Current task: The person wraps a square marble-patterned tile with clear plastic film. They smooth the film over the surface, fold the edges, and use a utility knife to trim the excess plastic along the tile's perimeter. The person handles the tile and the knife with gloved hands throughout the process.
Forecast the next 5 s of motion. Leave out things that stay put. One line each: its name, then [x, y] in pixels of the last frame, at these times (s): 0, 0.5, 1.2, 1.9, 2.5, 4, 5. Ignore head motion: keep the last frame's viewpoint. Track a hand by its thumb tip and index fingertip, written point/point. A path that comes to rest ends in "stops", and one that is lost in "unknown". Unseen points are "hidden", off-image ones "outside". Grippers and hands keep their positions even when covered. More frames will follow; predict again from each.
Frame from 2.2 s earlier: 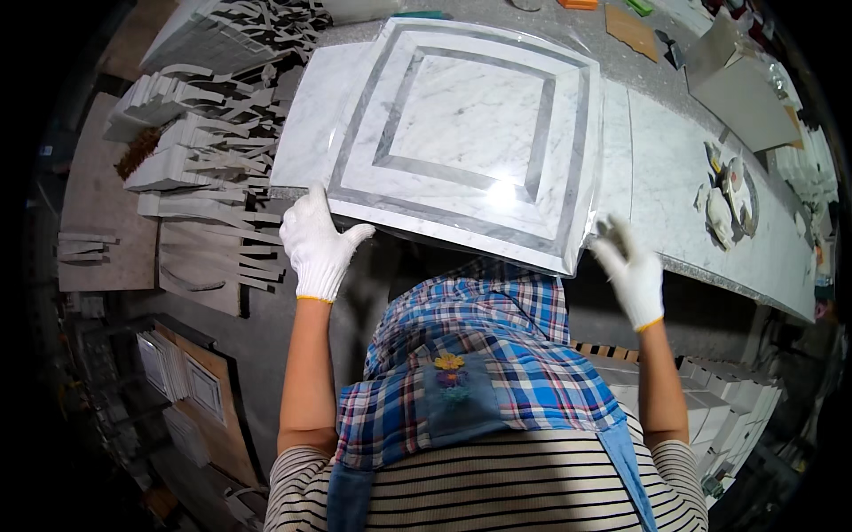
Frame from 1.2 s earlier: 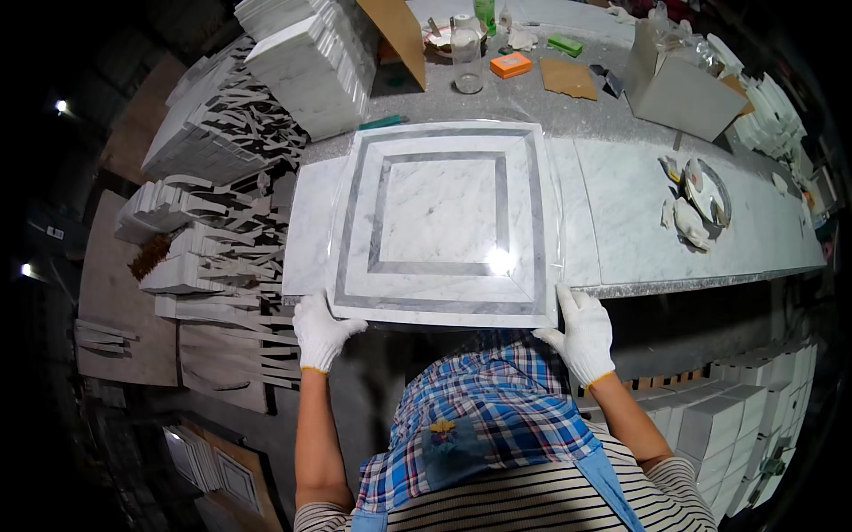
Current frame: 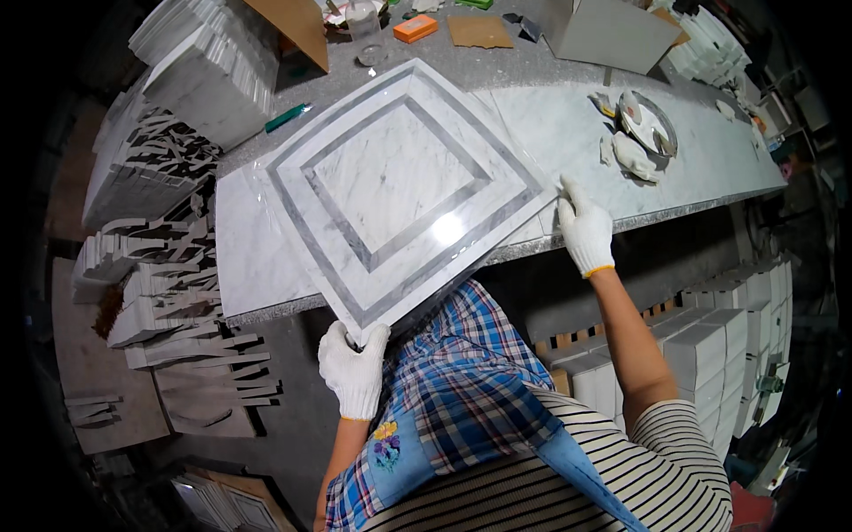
square white marble tile with grey inlaid borders and clear film: [395, 177] [396, 175] [395, 175] [388, 176] [367, 177] [361, 172] [372, 176]
left hand: [382, 330]/[350, 335] [356, 327]/[355, 327] [355, 332]/[345, 334] [367, 323]/[383, 334] [367, 310]/[376, 322] [371, 291]/[379, 321] [367, 291]/[370, 323]
right hand: [562, 202]/[561, 179] [576, 191]/[572, 173] [555, 211]/[553, 188] [558, 213]/[549, 190] [377, 222]/[355, 214] [355, 235]/[334, 227] [357, 231]/[331, 226]

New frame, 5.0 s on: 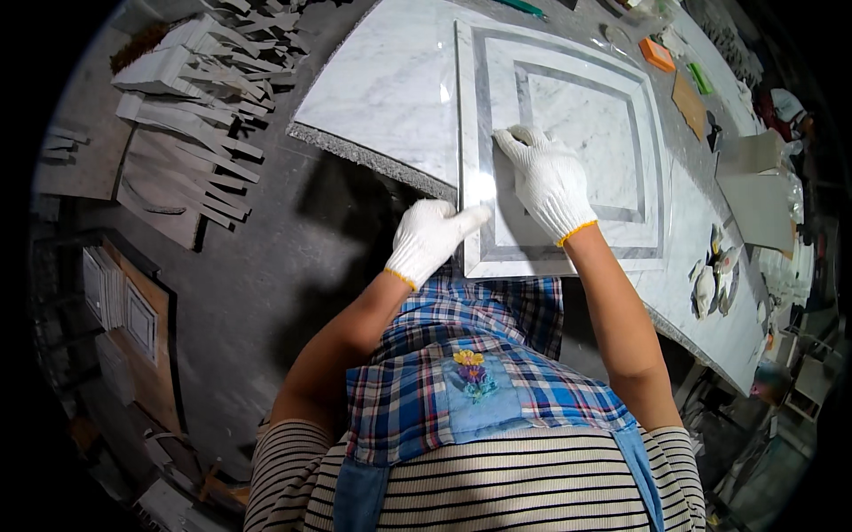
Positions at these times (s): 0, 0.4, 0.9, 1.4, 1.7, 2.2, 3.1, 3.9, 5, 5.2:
square white marble tile with grey inlaid borders and clear film: [583, 138] [585, 138] [587, 140] [585, 145] [584, 146] [583, 145] [584, 145] [585, 146] [594, 152] [595, 155]
left hand: [486, 216]/[451, 242] [490, 245]/[461, 256] [473, 218]/[459, 247] [466, 221]/[472, 260] [482, 259]/[475, 265] [483, 263]/[473, 259] [476, 280]/[458, 267] [484, 282]/[463, 274] [488, 140]/[457, 146] [514, 153]/[492, 159]
right hand: [523, 161]/[502, 133] [532, 169]/[502, 143] [554, 219]/[535, 192] [512, 271]/[496, 243] [544, 271]/[529, 242] [565, 282]/[557, 254] [549, 283]/[541, 257] [546, 287]/[538, 266] [520, 289]/[496, 284] [493, 297]/[481, 288]

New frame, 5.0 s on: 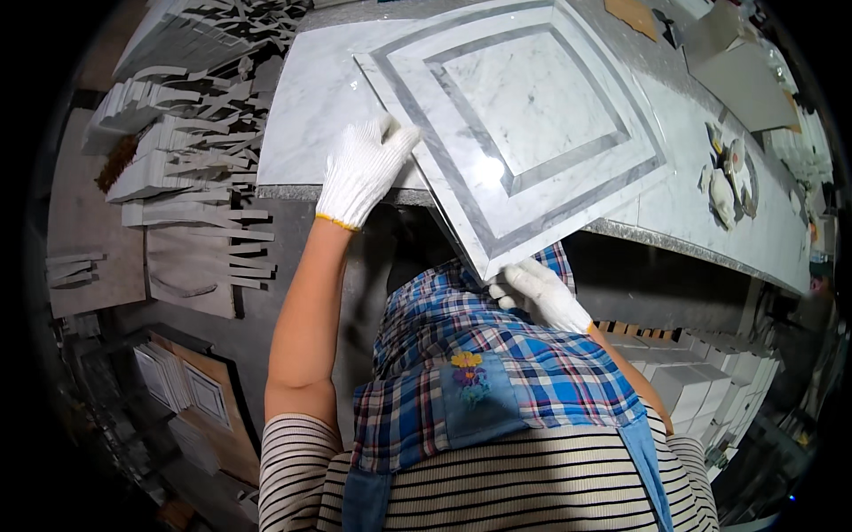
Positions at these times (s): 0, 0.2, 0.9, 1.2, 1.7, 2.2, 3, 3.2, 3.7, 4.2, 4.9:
left hand: [417, 134]/[397, 151] [443, 136]/[430, 149] [417, 170]/[409, 179] [434, 184]/[425, 195] [457, 264]/[452, 273] [453, 232]/[436, 250] [489, 286]/[483, 280] [493, 289]/[473, 284] [499, 283]/[483, 283] [496, 285]/[488, 281] [479, 298]/[478, 299]
right hand: [510, 263]/[489, 266] [487, 279]/[478, 274] [502, 248]/[473, 268] [492, 249]/[478, 268] [492, 252]/[478, 274] [492, 252]/[482, 277] [511, 252]/[491, 276] [515, 248]/[499, 273] [509, 248]/[500, 275] [520, 267]/[530, 291] [574, 17]/[576, 18]

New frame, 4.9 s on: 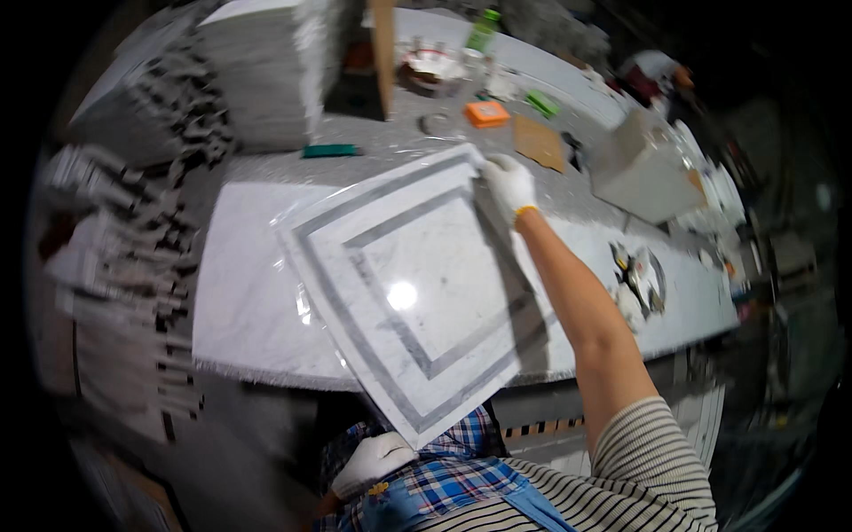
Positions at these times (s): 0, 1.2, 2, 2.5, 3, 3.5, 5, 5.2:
square white marble tile with grey inlaid borders and clear film: [433, 273] [436, 284] [438, 290] [439, 286] stops
small white glue squeeze bottle: [639, 267] [629, 260] [469, 410] [460, 426] [458, 429] stops
left hand: [413, 455]/[412, 452] [417, 452]/[413, 453] [428, 442]/[422, 442] [426, 439]/[420, 435] [423, 440]/[416, 438] [423, 440]/[413, 436] stops
right hand: [484, 164]/[485, 160] [641, 233]/[647, 233] [470, 421]/[467, 398] [457, 435]/[458, 419] [457, 438]/[458, 421] [458, 440]/[460, 424] stops

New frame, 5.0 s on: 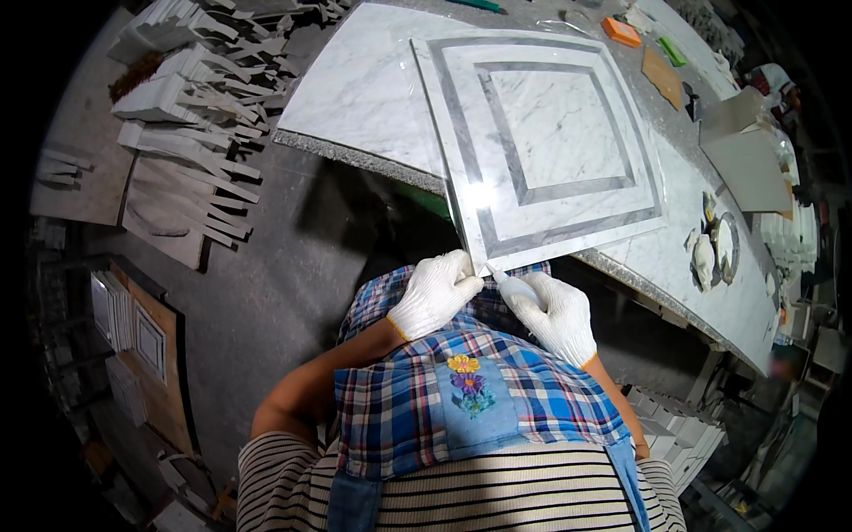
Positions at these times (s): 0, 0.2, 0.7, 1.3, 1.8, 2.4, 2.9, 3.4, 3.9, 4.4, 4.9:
small white glue squeeze bottle: [515, 291] [515, 289] [526, 271] [526, 263] [529, 257] [533, 251] [600, 238] [725, 242] [721, 231] [719, 231] [726, 233]
left hand: [481, 283]/[467, 275] [481, 283]/[466, 275] [479, 283]/[466, 278] [479, 284]/[464, 277] [479, 284]/[464, 277] [479, 283]/[465, 276] [476, 283]/[466, 276] [463, 282]/[444, 284] stops
right hand: [514, 299]/[520, 287] [517, 295]/[522, 284] [526, 275]/[534, 268] [527, 267]/[535, 264] [529, 261]/[538, 259] [534, 255]/[543, 254] [601, 242]/[603, 228] [722, 245]/[729, 245] [722, 231]/[725, 233] [719, 227]/[726, 228] [672, 205]/[677, 198]

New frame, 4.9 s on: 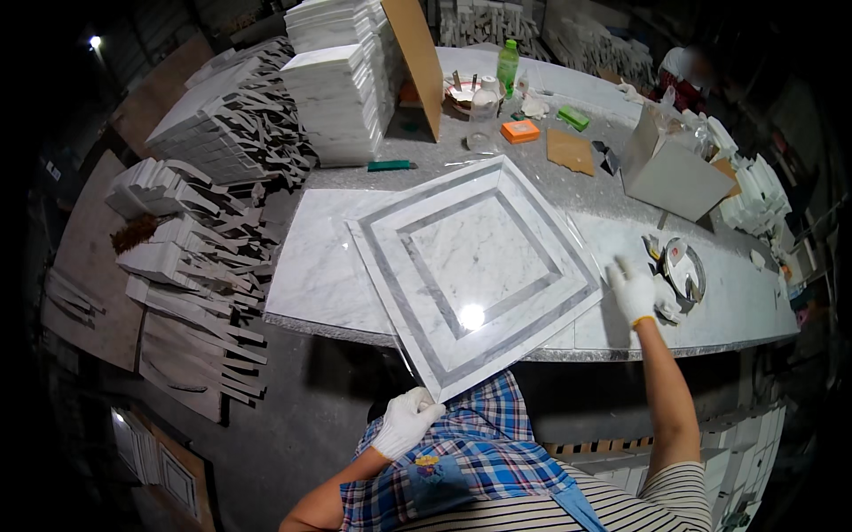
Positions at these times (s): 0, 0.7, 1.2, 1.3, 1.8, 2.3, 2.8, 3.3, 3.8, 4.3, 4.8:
left hand: [442, 409]/[429, 411] [433, 408]/[419, 412] [426, 407]/[416, 412] [426, 408]/[416, 413] [428, 407]/[418, 410] [425, 407]/[410, 413] [426, 408]/[416, 411] stops
right hand: [614, 268]/[619, 258] [592, 273]/[598, 278] [598, 291]/[611, 276] [597, 299]/[612, 281] [579, 330]/[588, 314] [565, 339]/[572, 324] stops

